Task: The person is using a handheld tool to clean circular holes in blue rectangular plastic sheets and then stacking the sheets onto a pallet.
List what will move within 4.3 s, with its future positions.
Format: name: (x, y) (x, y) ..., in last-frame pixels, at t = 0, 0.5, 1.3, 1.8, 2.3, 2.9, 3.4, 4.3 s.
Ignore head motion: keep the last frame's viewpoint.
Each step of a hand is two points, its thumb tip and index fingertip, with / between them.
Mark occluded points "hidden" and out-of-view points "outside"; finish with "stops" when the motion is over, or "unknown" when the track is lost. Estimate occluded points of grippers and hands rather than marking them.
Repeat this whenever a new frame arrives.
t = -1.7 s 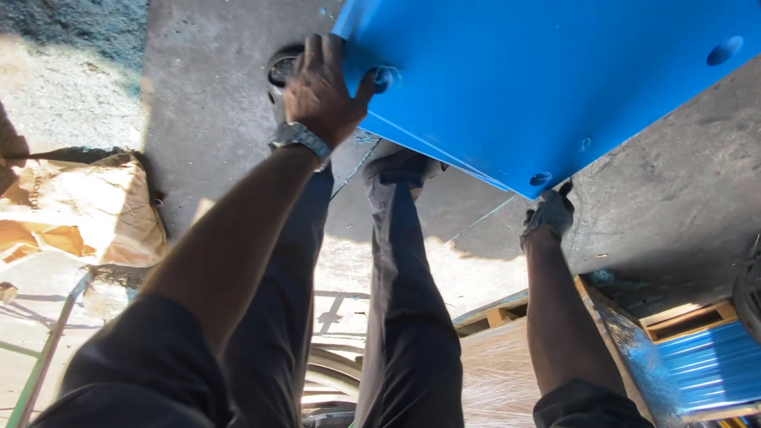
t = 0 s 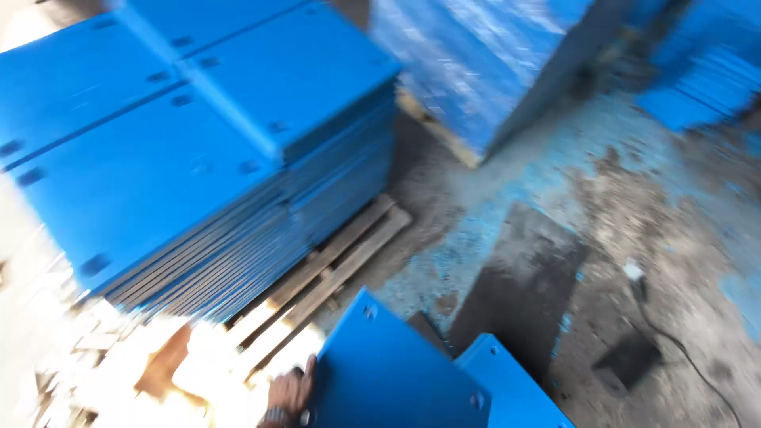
handheld deburring tool: hidden (354, 355) (204, 140) (213, 172) (214, 174) (226, 180) (233, 198) outside
blue plastic sheet with four holes: (392, 380) (208, 306) (61, 176) (71, 113) (48, 86) (18, 49) (28, 57) hidden
left hand: (306, 373)/(312, 356) (4, 393)/(30, 380) outside/(11, 297) outside (105, 152)/(75, 121) (79, 121)/(52, 90) (104, 125)/(75, 95) (306, 381)/(297, 389)

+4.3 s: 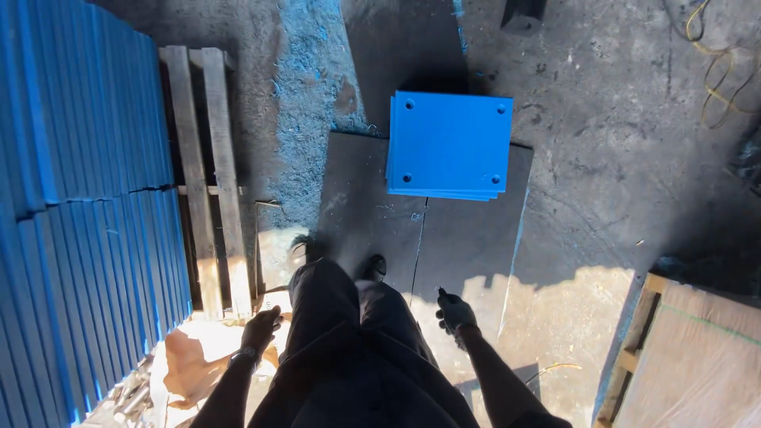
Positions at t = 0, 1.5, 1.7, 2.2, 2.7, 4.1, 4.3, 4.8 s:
handheld deburring tool: (442, 295) (412, 174) (406, 169) (411, 190) (415, 184) (499, 172) (504, 182) (506, 111)
left hand: (279, 304)/(283, 310) (394, 180)/(403, 156) (396, 180)/(403, 156) (395, 178)/(401, 158) (395, 177)/(402, 159) (420, 145)/(440, 127) stops
right hand: (439, 288)/(438, 294) (410, 175)/(415, 177) (406, 171)/(410, 172) (408, 186)/(417, 191) (418, 185)/(415, 180) (498, 170)/(499, 176) (505, 179)/(503, 182) (504, 108)/(512, 115)

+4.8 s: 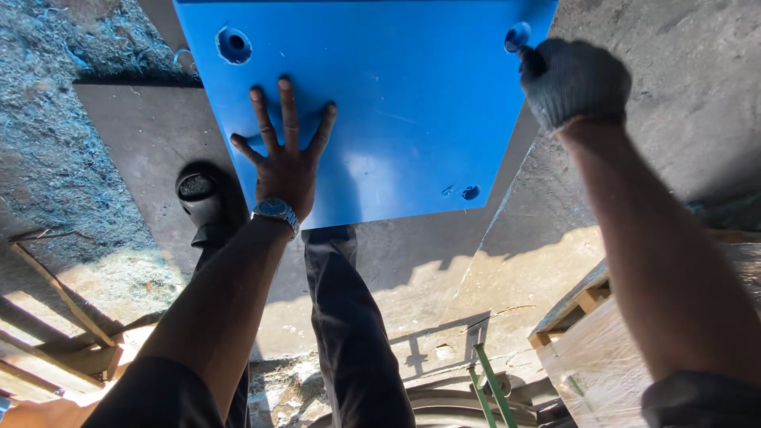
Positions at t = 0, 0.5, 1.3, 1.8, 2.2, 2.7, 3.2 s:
handheld deburring tool: (528, 57) (527, 67) (330, 64) (240, 23) (258, 35) (214, 38) (448, 170)
left hand: (296, 151)/(335, 105) (294, 150)/(333, 105) (294, 151)/(334, 105) (300, 148)/(331, 103) (307, 149)/(332, 104) (300, 150)/(333, 107) (275, 192)/(274, 153)
right hand: (525, 51)/(541, 69) (519, 59)/(536, 79) (329, 67)/(348, 73) (228, 21)/(261, 8) (251, 46)/(283, 32) (211, 38)/(258, 45) (436, 168)/(439, 180)

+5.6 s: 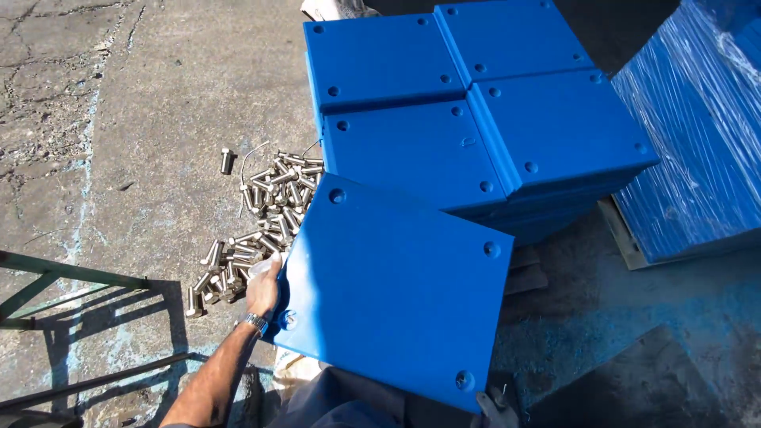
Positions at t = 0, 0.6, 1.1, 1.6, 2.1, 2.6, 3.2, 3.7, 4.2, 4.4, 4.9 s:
handheld deburring tool: (499, 398) (471, 219) (418, 176) (413, 182) (418, 177) (418, 177) hidden hidden outside outside outside
blue plastic sheet with four holes: (392, 291) (356, 164) (368, 96) (378, 76) (384, 52) (384, 67) (394, 56) (394, 56) hidden hidden hidden
left hand: (279, 266)/(280, 267) (263, 181)/(266, 207) (300, 110)/(297, 133) (317, 81)/(309, 99) (354, 121)/(343, 77) (334, 99)/(340, 67) (382, 187)/(370, 167) (450, 339)/(444, 336) (410, 422)/(415, 424) (441, 416)/(429, 418) outside
right hand: (480, 402)/(480, 403) (452, 222)/(453, 229) (405, 176)/(402, 175) (399, 181)/(395, 182) (406, 174)/(400, 177) (405, 175)/(400, 177) (435, 407)/(434, 422) unknown

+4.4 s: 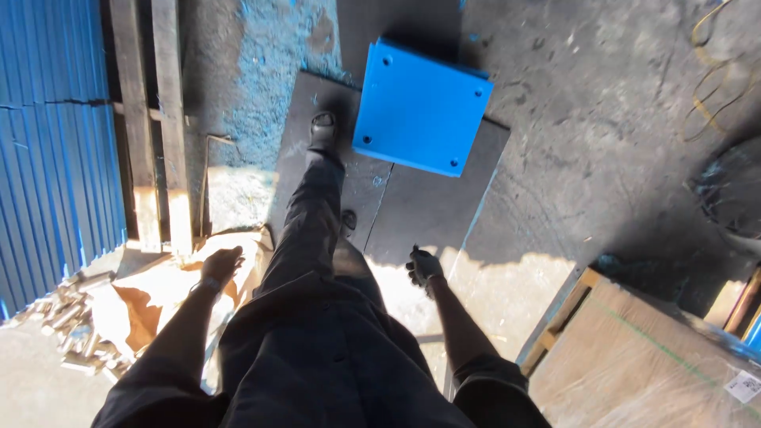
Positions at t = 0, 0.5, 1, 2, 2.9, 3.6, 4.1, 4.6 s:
handheld deburring tool: (416, 252) (406, 141) (380, 69) (381, 75) (477, 99) (486, 105) (484, 90) (462, 152)
left hand: (243, 250)/(245, 258) (342, 119)/(337, 124) (366, 117)/(356, 113) (377, 124)/(364, 97) (390, 119)/(405, 101) (401, 106)/(426, 88) (406, 113)/(427, 89) (413, 127)/(427, 92)
right hand: (412, 250)/(408, 254) (403, 139)/(404, 143) (378, 67)/(384, 73) (381, 76)/(386, 84) (474, 97)/(480, 100) (481, 100)/(490, 107) (481, 90)/(484, 96) (461, 148)/(464, 157)

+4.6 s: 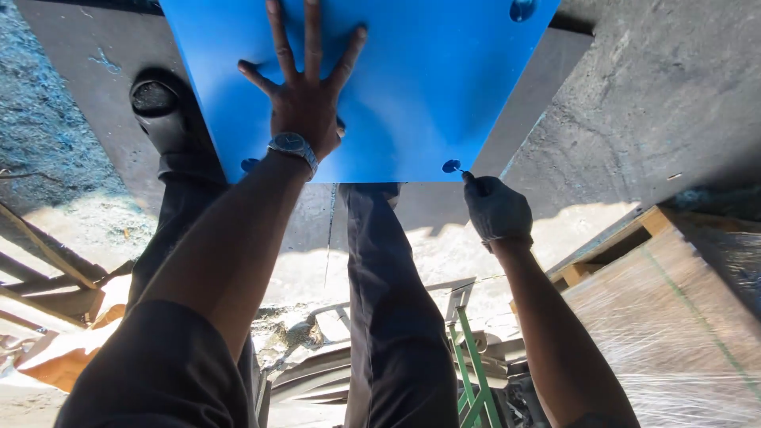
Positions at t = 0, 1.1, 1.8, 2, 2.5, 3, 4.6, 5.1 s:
handheld deburring tool: (470, 181) (467, 181) (382, 198) (280, 192) (258, 177) (220, 173) (336, 382) outside
blue plastic sheet with four holes: (357, 65) (357, 65) (357, 65) (357, 65) (357, 65) (357, 65) (182, 269) outside
left hand: (349, 123)/(362, 36) (345, 128)/(356, 41) (314, 134)/(316, 70) (212, 152)/(231, 105) (182, 149)/(201, 115) (178, 159)/(195, 118) outside outside
right hand: (466, 178)/(473, 189) (461, 180)/(468, 191) (381, 200)/(378, 206) (280, 201)/(289, 195) (254, 186)/(270, 190) (236, 171)/(220, 173) (321, 368)/(327, 377) unknown

